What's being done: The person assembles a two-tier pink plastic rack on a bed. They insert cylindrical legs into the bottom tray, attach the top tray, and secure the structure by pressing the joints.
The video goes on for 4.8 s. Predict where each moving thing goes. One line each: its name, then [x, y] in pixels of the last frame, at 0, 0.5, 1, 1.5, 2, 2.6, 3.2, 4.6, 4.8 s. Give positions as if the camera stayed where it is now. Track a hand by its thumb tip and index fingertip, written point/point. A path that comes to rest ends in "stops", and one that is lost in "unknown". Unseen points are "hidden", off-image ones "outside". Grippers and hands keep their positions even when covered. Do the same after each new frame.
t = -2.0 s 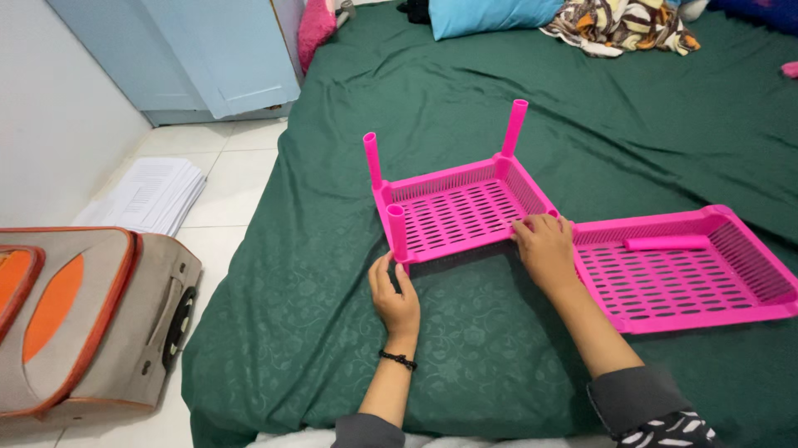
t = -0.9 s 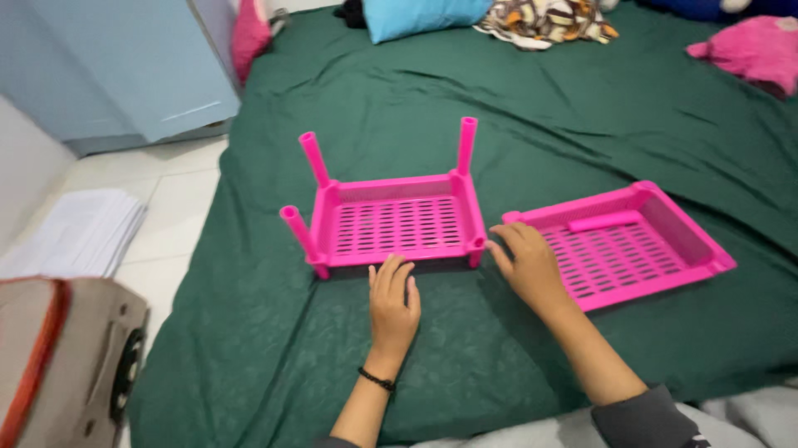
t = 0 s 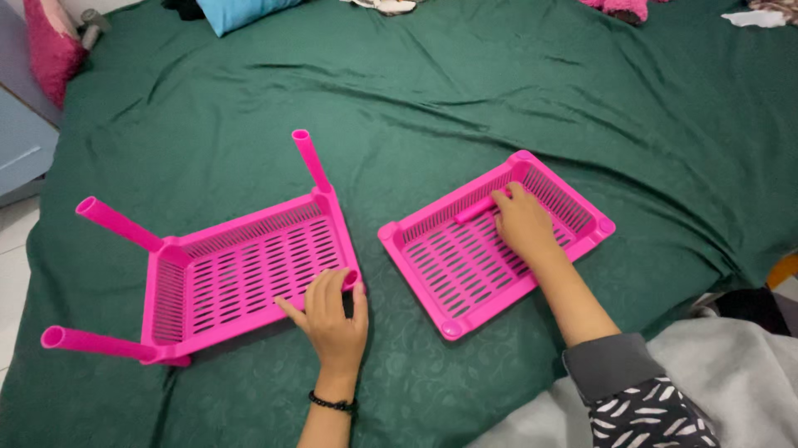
pink slotted tray with upright legs: [252, 274] [251, 276] [252, 278] [245, 292] [241, 290] [241, 292] [238, 290] [245, 286] [243, 286]
pink cylindrical plastic leg: [486, 204] [488, 213] [475, 218] [450, 227] [378, 265] [352, 271] [334, 284] stops
left hand: [360, 285]/[348, 273] [359, 288]/[347, 274] [357, 291]/[345, 280] [346, 314]/[335, 302] [336, 329]/[319, 316] stops
right hand: [501, 216]/[496, 195] [499, 212]/[490, 198] [488, 229]/[496, 211] [467, 222]/[470, 214] [381, 246]/[380, 237] [353, 252]/[349, 229] [327, 281]/[319, 251] [318, 302]/[312, 277] [319, 303]/[316, 279]

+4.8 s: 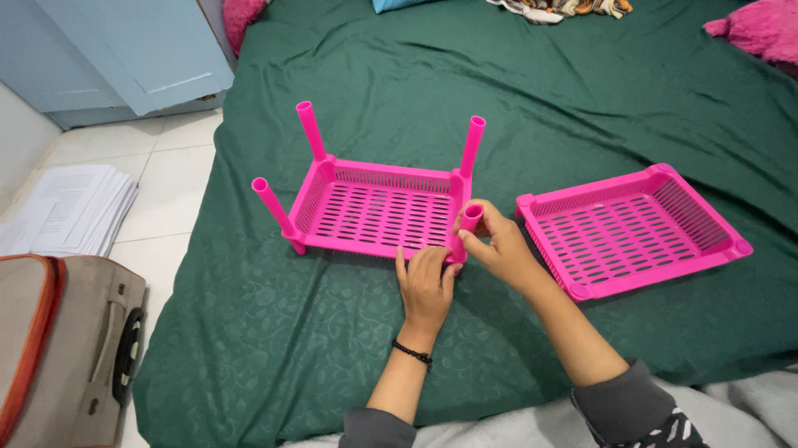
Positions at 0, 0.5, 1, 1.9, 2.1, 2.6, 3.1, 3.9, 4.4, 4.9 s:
pink slotted tray with upright legs: [382, 212] [393, 212] [404, 211] [406, 220] stops
pink slotted tray with capped corners: [632, 234] [632, 234] [632, 234] [643, 218] [637, 213] [650, 207] [669, 178] [411, 180] [389, 156] [387, 144]
pink cylindrical plastic leg: [465, 233] [485, 215] [508, 203] [499, 208] stops
left hand: [458, 264]/[447, 250] [447, 264]/[435, 247] [430, 259]/[416, 244] [590, 248]/[553, 209] [578, 245]/[537, 208] [593, 251]/[577, 204] [581, 237]/[585, 199] [307, 232]/[285, 213] [286, 218]/[273, 191] [291, 209]/[285, 187]
right hand: [461, 234]/[462, 215] [480, 216]/[483, 183] [511, 203]/[522, 159] [742, 246]/[753, 241] [745, 257]/[744, 240] [727, 261]/[741, 237] [765, 236]/[783, 215] [550, 198]/[558, 171] [519, 178]/[528, 150] [506, 170]/[514, 144]

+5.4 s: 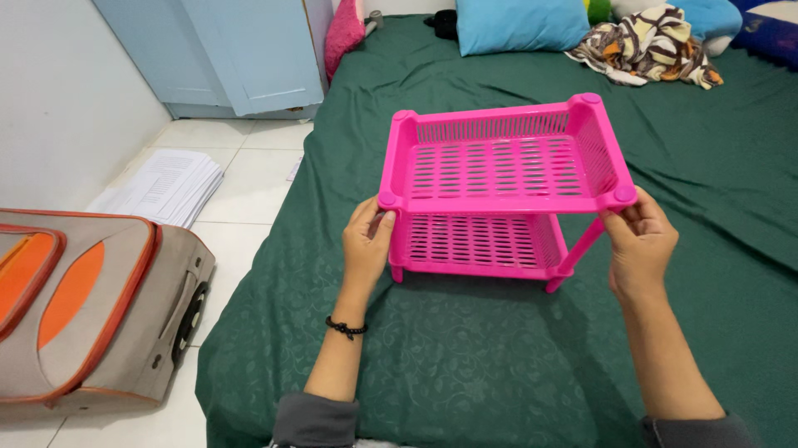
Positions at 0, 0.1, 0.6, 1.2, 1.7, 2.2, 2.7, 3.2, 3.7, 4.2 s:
pink slotted tray with capped corners: [503, 162] [503, 163] [498, 172] [494, 178] [496, 177] [503, 177] [506, 175] [505, 173] [505, 175] [504, 169]
left hand: [392, 211]/[389, 191] [392, 213]/[389, 193] [395, 219]/[388, 200] [393, 220]/[386, 202] [395, 226]/[387, 202] [403, 229]/[391, 204] stops
right hand: [604, 206]/[615, 183] [604, 207]/[616, 183] [601, 211]/[610, 183] [607, 222]/[605, 201] [612, 220]/[616, 198] [444, 223]/[429, 193] [431, 228]/[402, 202] [429, 230]/[395, 205] [418, 230]/[397, 200] [418, 225]/[397, 198]

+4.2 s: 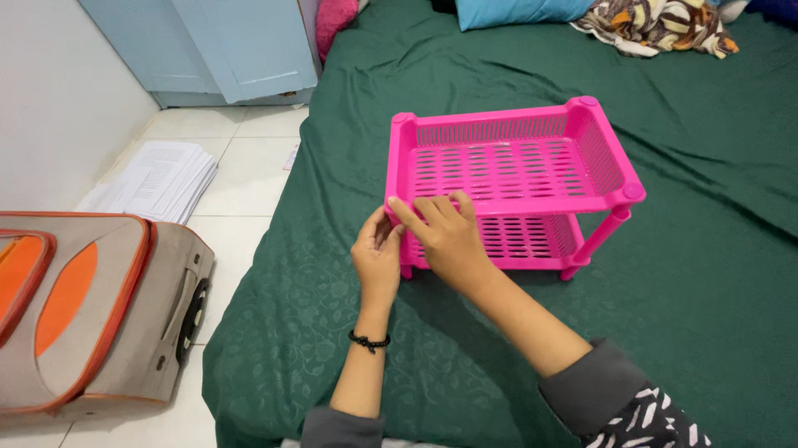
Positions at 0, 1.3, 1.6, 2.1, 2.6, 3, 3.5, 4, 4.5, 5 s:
left hand: [401, 225]/[390, 203] [397, 227]/[383, 206] [397, 228]/[378, 206] [435, 245]/[399, 221] [589, 229]/[587, 192] [602, 213]/[610, 191] [603, 217]/[612, 197] [600, 223]/[611, 201] [602, 226]/[609, 205] [586, 219]/[586, 200]
right hand: [418, 226]/[395, 198] [499, 238]/[487, 204] [587, 249]/[589, 215] [617, 248]/[632, 221] [595, 238]/[610, 215] [594, 237]/[610, 216] [593, 237]/[607, 215] [592, 238]/[606, 215] [592, 239]/[603, 217] [633, 205]/[590, 213]

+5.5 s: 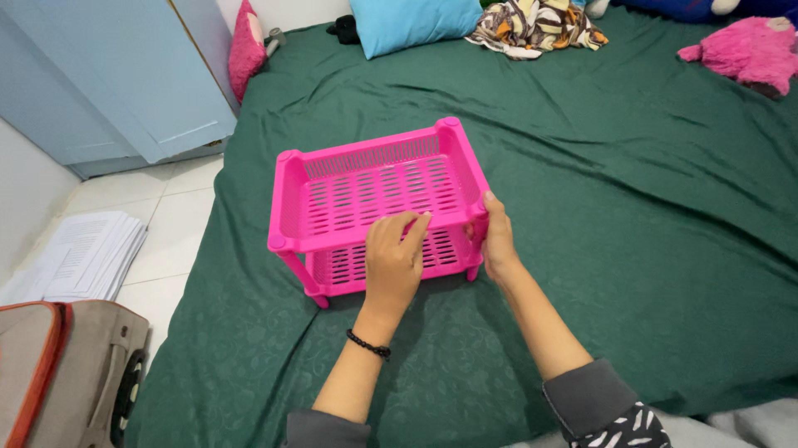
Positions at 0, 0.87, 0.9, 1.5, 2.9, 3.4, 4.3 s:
pink slotted tray with upright legs: [389, 259] [395, 255] [392, 254] [382, 258] [382, 257] [396, 249] [416, 252]
pink slotted tray with capped corners: [377, 189] [376, 187] [376, 187] [378, 189] [376, 189] [397, 180] [399, 180]
pink cylindrical plastic leg: [478, 239] [476, 237] [474, 236] [479, 237] [476, 237] [484, 248] [387, 281]
left hand: [418, 239]/[426, 214] [382, 240]/[376, 224] [372, 240]/[365, 225] [260, 257]/[283, 249] [283, 255]/[282, 250] [312, 238]/[288, 227] [347, 254]/[355, 233]
right hand: [490, 194]/[471, 212] [494, 201]/[473, 215] [494, 201]/[474, 215] [508, 226]/[502, 223] [499, 194]/[485, 198] [484, 232]/[489, 221] [395, 273]/[400, 255]

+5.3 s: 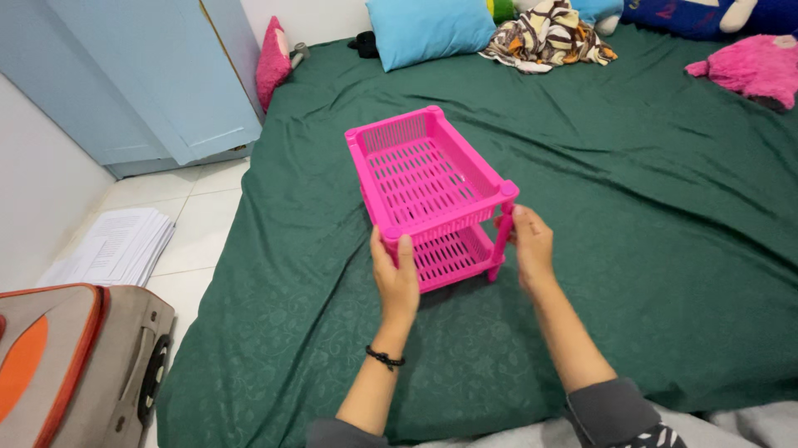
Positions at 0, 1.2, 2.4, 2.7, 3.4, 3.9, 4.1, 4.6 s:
pink slotted tray with upright legs: [439, 251] [390, 261] [393, 258] [393, 258] [397, 265] stops
pink slotted tray with capped corners: [424, 175] [390, 176] [392, 181] [392, 181] [394, 181] [395, 182] [392, 184] [389, 182]
pink cylindrical plastic leg: [397, 261] [336, 259] [339, 263] [340, 263] [342, 263] [348, 269] stops
left hand: [403, 239]/[381, 223] [415, 235]/[428, 218] [425, 245]/[427, 229] [426, 246]/[428, 232] [411, 247]/[406, 227] [328, 231]/[355, 229] [329, 232]/[352, 233] [327, 238]/[348, 245]
right hand: [518, 211]/[503, 209] [442, 254]/[441, 234] [454, 222]/[441, 234] [454, 225]/[447, 221] [457, 227]/[447, 225] [471, 227]/[452, 240] [468, 229]/[448, 240] [466, 227]/[445, 237]

